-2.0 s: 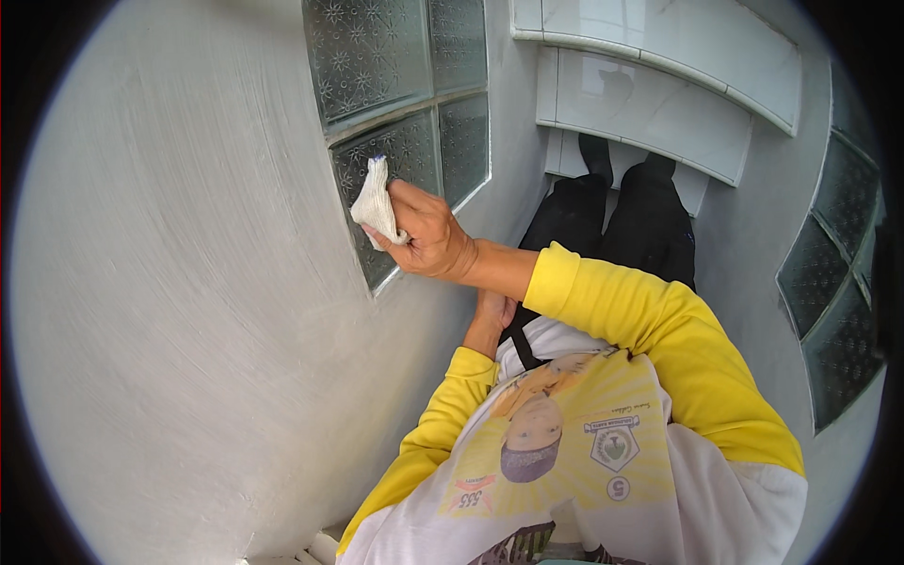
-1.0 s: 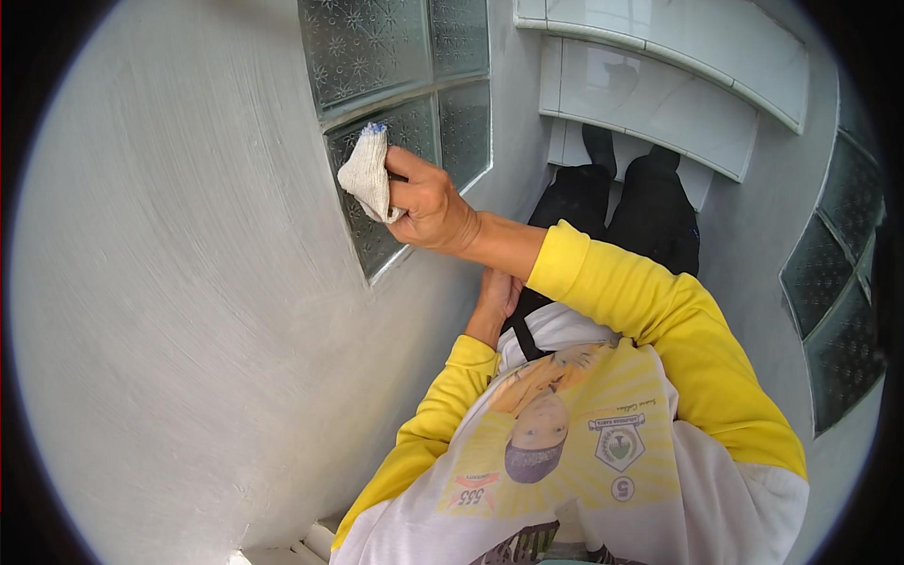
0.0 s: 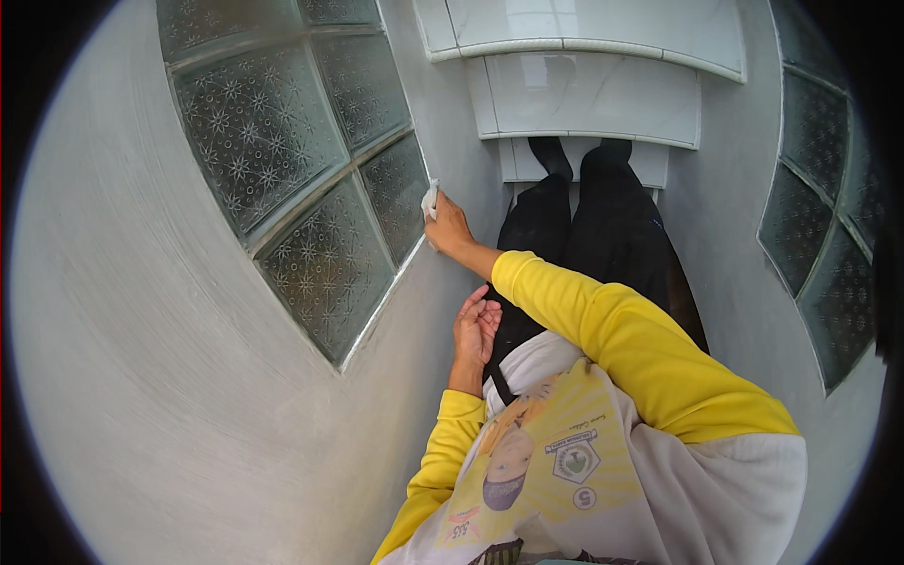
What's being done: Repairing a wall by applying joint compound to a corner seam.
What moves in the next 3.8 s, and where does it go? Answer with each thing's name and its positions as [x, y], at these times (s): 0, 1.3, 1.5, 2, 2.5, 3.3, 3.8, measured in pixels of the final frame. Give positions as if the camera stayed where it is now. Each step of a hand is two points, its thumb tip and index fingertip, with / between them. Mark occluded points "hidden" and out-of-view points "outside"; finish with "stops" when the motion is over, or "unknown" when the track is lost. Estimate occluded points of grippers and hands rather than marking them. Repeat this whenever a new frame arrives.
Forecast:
white knit glove rag with blue trim: [429, 201] [314, 161] [248, 91] outside outside outside [389, 15]
left hand: [482, 300]/[486, 286] [430, 279]/[421, 260] [439, 277]/[435, 257] [474, 293]/[472, 274] [475, 304]/[474, 283] [486, 300]/[489, 280] [493, 299]/[496, 279]
right hand: [427, 214]/[429, 199] [315, 199]/[299, 156] [254, 158]/[240, 108] outside outside outside [364, 31]/[379, 9]

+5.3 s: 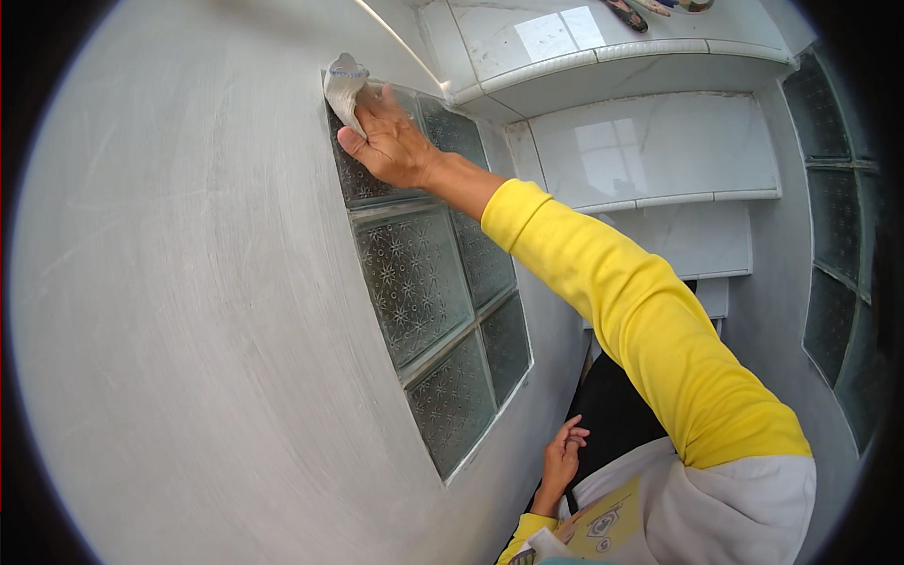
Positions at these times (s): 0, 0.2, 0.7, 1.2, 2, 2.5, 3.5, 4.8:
white knit glove rag with blue trim: [345, 89] [344, 124] [441, 148] [482, 135] [447, 372] [591, 355] [633, 342] [654, 316]
left hand: [573, 437]/[579, 416] [575, 438]/[581, 417] [576, 439]/[583, 417] [577, 443]/[584, 423] [583, 432]/[592, 419] [579, 408]/[576, 394] [613, 353]/[632, 339] [590, 377]/[583, 363]
right hand: [335, 138]/[331, 96] [340, 181]/[334, 130] [427, 186]/[431, 147] [465, 151]/[475, 131] [465, 414]/[442, 385] [632, 316]/[584, 326] [646, 342]/[637, 334] [681, 295]/[650, 282]

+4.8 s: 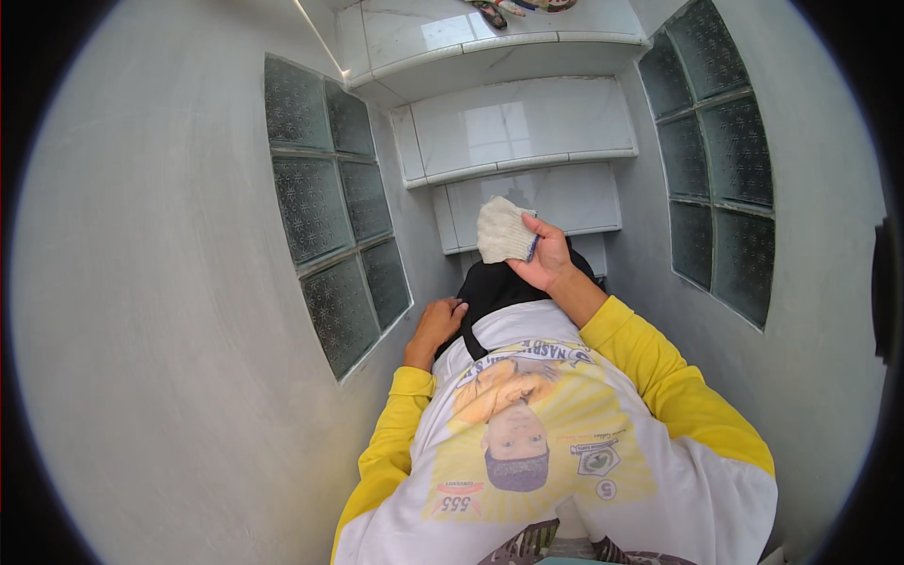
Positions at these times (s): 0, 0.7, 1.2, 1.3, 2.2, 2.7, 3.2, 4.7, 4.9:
white knit glove rag with blue trim: [504, 232] [365, 186] [351, 87] [362, 106] [343, 115] [329, 196] [396, 314] [521, 263] [537, 253]
left hand: [464, 303]/[457, 295] [464, 349]/[462, 339] [468, 376]/[468, 365] [467, 377]/[467, 364] [470, 377]/[471, 362] [469, 374]/[471, 361] [471, 323]/[470, 325] [511, 250]/[515, 240] [501, 250]/[498, 232]
right hand: [525, 212]/[499, 206] [357, 222]/[361, 196] [338, 116]/[345, 97] [346, 133]/[352, 115] [334, 142]/[335, 115] [314, 253]/[310, 210] [402, 303]/[389, 285] [530, 255]/[526, 247] [542, 244]/[541, 237]

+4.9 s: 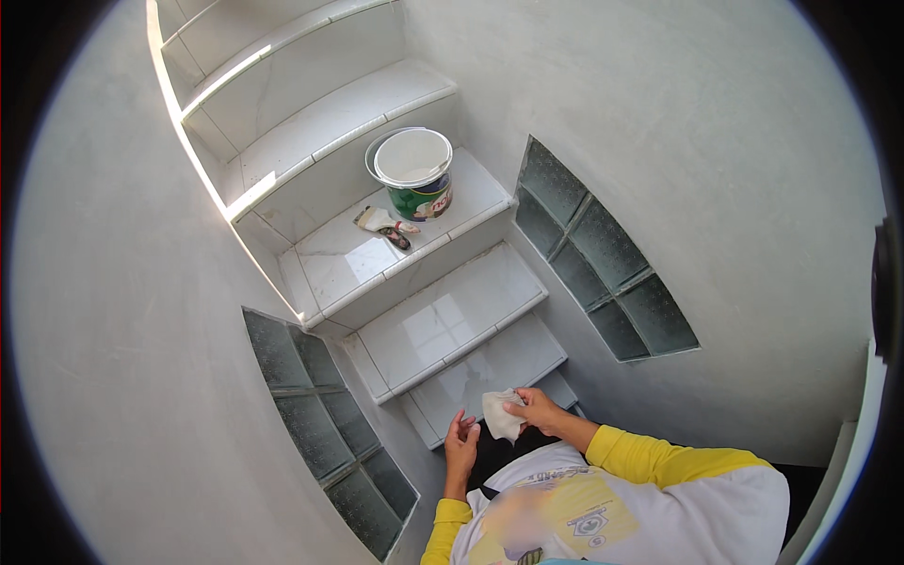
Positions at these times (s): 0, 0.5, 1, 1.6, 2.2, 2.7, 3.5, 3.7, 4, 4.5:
white knit glove rag with blue trim: [501, 414] [528, 399] [517, 394] [487, 416] [473, 426] [476, 426] [489, 410] [489, 415] [507, 434] [511, 442]
left hand: [473, 424]/[466, 412] [478, 471]/[476, 471] [477, 429]/[477, 438] [496, 407]/[490, 398] [466, 414]/[467, 408] [472, 419]/[468, 410] [485, 405]/[483, 394] [488, 411]/[486, 401] [506, 428]/[503, 421] [511, 436]/[509, 429]
right hand: [502, 405]/[499, 401] [529, 392]/[528, 387] [517, 387]/[517, 382] [503, 414]/[494, 407] [540, 395]/[534, 394] [555, 400]/[549, 399] [544, 404]/[540, 404] [548, 405]/[544, 406] [554, 403]/[550, 404] [562, 405]/[558, 407]

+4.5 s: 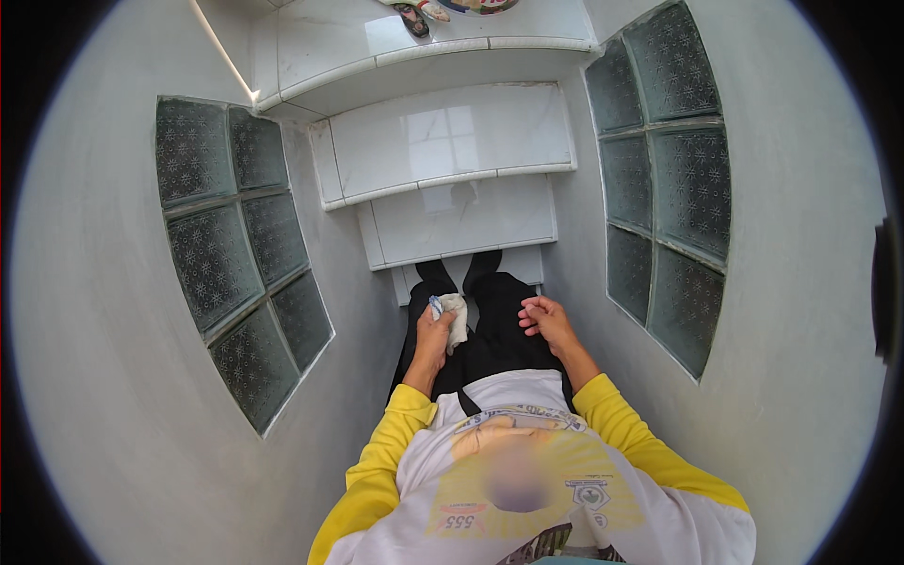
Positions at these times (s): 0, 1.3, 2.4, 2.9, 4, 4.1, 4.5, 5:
white knit glove rag with blue trim: [452, 318] [391, 120] [402, 107] [404, 135] [416, 147] [413, 144] [378, 121] [348, 55]
white paintbrush with red band: [425, 6] [425, 6] outside outside outside stops
putty knife with black handle: [410, 17] [410, 17] [410, 17] [410, 17] [410, 17] [410, 17] [410, 17] [389, 6]
left hand: [455, 311]/[456, 301] [389, 115]/[386, 104] [403, 100]/[403, 92] [408, 124]/[408, 117] [417, 135]/[416, 129] [413, 131]/[411, 126] [383, 114]/[379, 109] [355, 54]/[340, 46]
right hand: [527, 304]/[521, 303] [495, 199]/[489, 196] [449, 14]/[451, 20] outside outside [598, 24]/[595, 31] [395, 38]/[415, 27] [396, 25]/[415, 3]

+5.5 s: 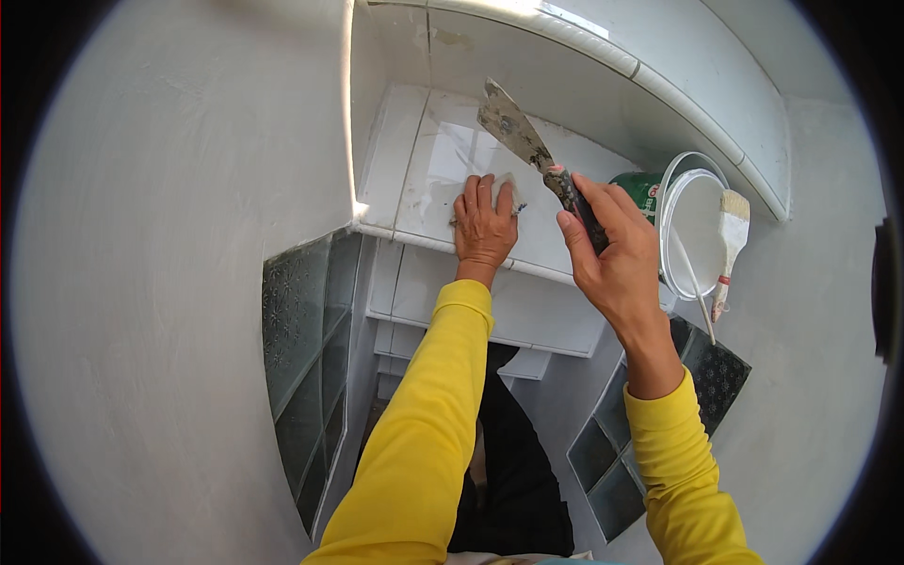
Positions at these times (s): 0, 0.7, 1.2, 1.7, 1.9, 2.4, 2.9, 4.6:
putty knife with black handle: [542, 161] [472, 18] [461, 21] [518, 29] [503, 36] [512, 98] [516, 80] [517, 95]
left hand: [506, 214]/[505, 182] [508, 214]/[504, 181] [509, 211]/[504, 181] [524, 211]/[503, 175] [527, 210]/[503, 175] [518, 208]/[501, 177] stops
right hand: [562, 215]/[572, 180] [516, 23]/[525, 29] [512, 15]/[525, 24] [556, 28]/[556, 14] [526, 28]/[521, 3] [552, 145]/[566, 117] [550, 124]/[559, 97] [543, 135]/[552, 109]

